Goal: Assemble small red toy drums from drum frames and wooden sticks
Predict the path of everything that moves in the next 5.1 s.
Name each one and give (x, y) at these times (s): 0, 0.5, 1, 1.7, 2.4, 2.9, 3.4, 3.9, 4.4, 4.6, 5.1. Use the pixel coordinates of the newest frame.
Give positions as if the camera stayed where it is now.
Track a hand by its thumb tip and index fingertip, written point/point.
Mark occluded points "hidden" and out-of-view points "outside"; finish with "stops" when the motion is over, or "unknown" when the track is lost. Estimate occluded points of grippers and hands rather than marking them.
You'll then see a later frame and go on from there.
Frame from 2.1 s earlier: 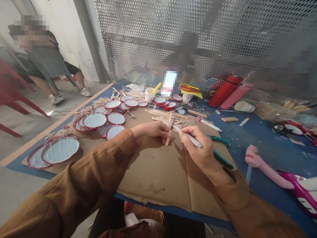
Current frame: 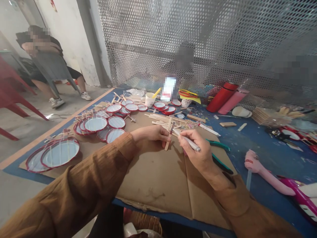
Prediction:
white marker pen: (187, 141) (188, 140) (186, 141) (188, 141) (193, 137) (194, 134) (189, 135) stops
right hand: (181, 137)/(182, 137) (182, 137)/(182, 137) (180, 138)/(181, 138) (181, 138)/(181, 137) (185, 133)/(188, 134) (187, 126)/(187, 130) (184, 130)/(183, 132) stops

